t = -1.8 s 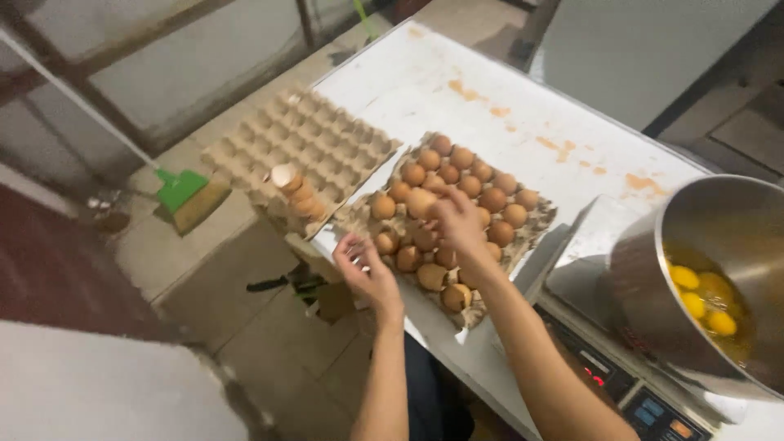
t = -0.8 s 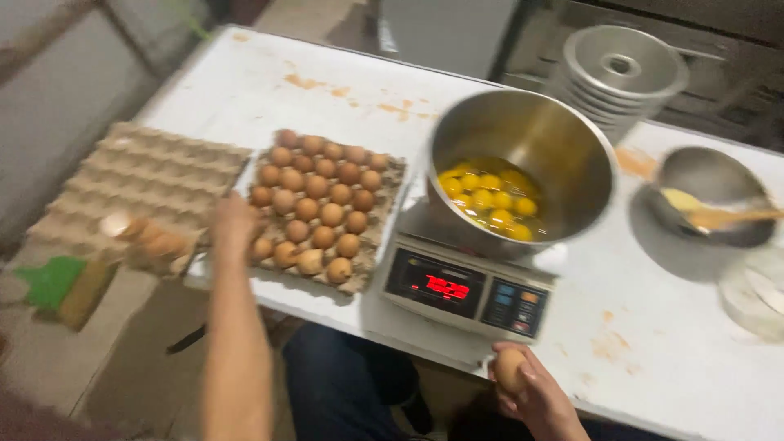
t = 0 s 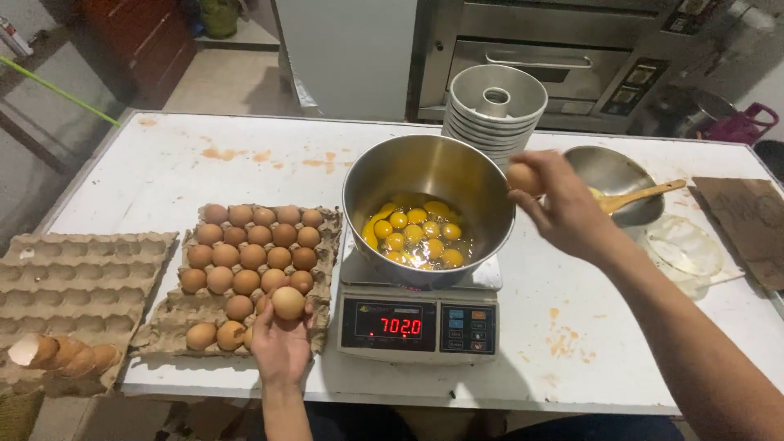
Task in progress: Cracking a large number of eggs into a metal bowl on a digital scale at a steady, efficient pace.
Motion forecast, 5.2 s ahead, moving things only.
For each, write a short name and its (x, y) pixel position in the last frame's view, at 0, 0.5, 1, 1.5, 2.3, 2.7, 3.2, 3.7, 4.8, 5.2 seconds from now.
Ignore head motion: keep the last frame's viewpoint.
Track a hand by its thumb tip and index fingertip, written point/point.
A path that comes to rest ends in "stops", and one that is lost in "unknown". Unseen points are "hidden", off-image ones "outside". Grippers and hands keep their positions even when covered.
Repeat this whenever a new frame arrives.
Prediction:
brown egg: (524, 179) (470, 163) (459, 165) (448, 154) (472, 128) (454, 170) (227, 308) (208, 305) stops
light brown egg: (288, 303) (277, 310) (280, 310) (278, 310) (203, 355) (188, 363) (172, 362) (267, 346) (528, 160) (463, 164)
left hand: (271, 301)/(287, 284) (262, 311)/(276, 291) (263, 310)/(277, 292) (262, 311)/(275, 292) (176, 367)/(194, 349) (164, 381)/(184, 366) (151, 369)/(154, 367) (260, 366)/(248, 345) (236, 340)/(228, 328) (232, 340)/(224, 327)
right hand: (513, 195)/(515, 162) (457, 187)/(457, 152) (438, 184)/(451, 160) (427, 169)/(445, 147) (450, 138)/(455, 129) (429, 194)/(450, 172) (211, 337)/(201, 294) (270, 371)/(262, 326) (514, 183)/(520, 144) (449, 192)/(452, 154)

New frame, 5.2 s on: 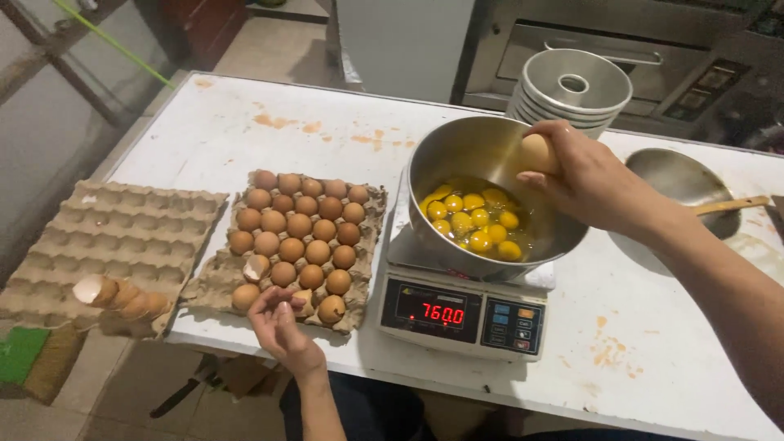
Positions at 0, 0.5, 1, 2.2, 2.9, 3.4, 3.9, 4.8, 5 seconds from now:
light brown egg: (539, 153) (575, 62) (536, 141) (395, 271) (336, 286) stops
brown egg: (311, 277) (311, 277) (303, 282) (286, 271) (410, 367) (626, 290) (627, 181) (619, 150) (538, 158)
light brown egg: (338, 282) (338, 282) (333, 287) hidden (368, 412) (368, 336) (413, 195) (438, 155) (489, 168)
left hand: (281, 305)/(273, 292) (280, 306)/(272, 293) (350, 288)/(324, 274) (300, 273)/(290, 282) (384, 370)/(388, 355) (353, 329)/(364, 316) (438, 205)/(415, 168) (456, 166)/(442, 135) (498, 190)/(496, 157)
right hand: (523, 181)/(529, 141) (557, 73)/(567, 69) (517, 171)/(522, 162) (394, 300)/(385, 260) (400, 388)/(394, 352) (613, 304)/(607, 272) (599, 196)/(620, 148) (598, 169)/(611, 123) (535, 188)/(536, 140)

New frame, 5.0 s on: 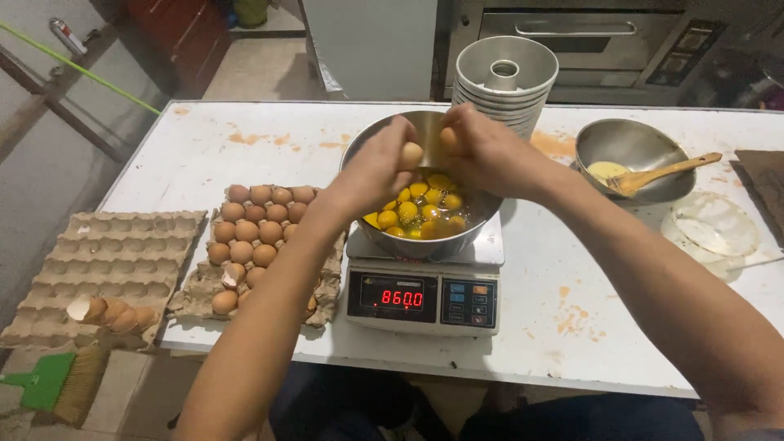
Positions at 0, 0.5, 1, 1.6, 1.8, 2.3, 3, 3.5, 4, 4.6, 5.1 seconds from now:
brown egg: (451, 140) (449, 138) (457, 133) (449, 131) (451, 108) (445, 143) (439, 158) (353, 202) (309, 274) (248, 281) (248, 281)
light brown egg: (409, 154) (415, 150) (421, 139) (405, 134) (405, 121) (405, 141) (353, 138) (278, 280) stops
brown egg: (255, 277) (255, 277) (255, 277) (255, 277) (255, 277) hidden hidden hidden (255, 281) (284, 309) (442, 335)
left hand: (420, 173)/(414, 144) (428, 164)/(413, 142) (434, 155)/(423, 131) (421, 149)/(412, 123) (421, 133)/(405, 108) (408, 154)/(404, 111) (374, 143)/(351, 154) (272, 261)/(258, 237) (261, 277)/(249, 266) (286, 304)/(269, 284) (282, 287)/(274, 278)
right hand: (453, 167)/(447, 124) (435, 157)/(442, 127) (447, 153)/(447, 121) (439, 150)/(440, 119) (443, 129)/(445, 98) (443, 166)/(448, 168) (436, 175)/(429, 146) (354, 235)/(346, 182) (294, 272)/(295, 267) (285, 334)/(264, 295) (441, 349)/(420, 327)

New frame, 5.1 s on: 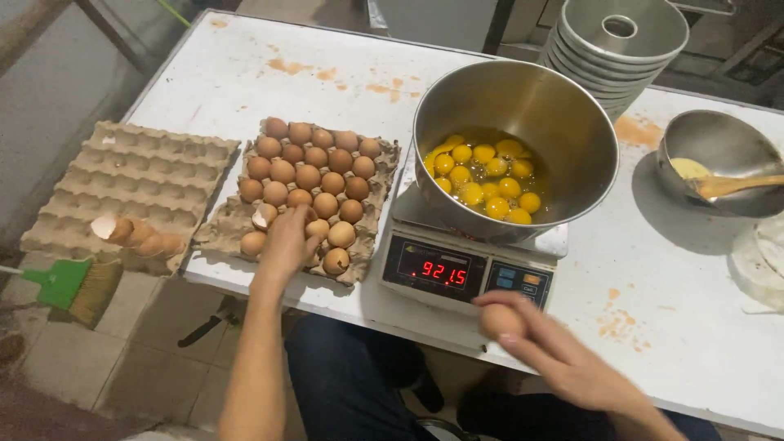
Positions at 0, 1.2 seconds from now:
brown egg: (501, 322) (673, 115)
left hand: (316, 234)/(310, 223) (458, 145)/(468, 97)
right hand: (501, 338)/(475, 308) (635, 134)/(655, 76)

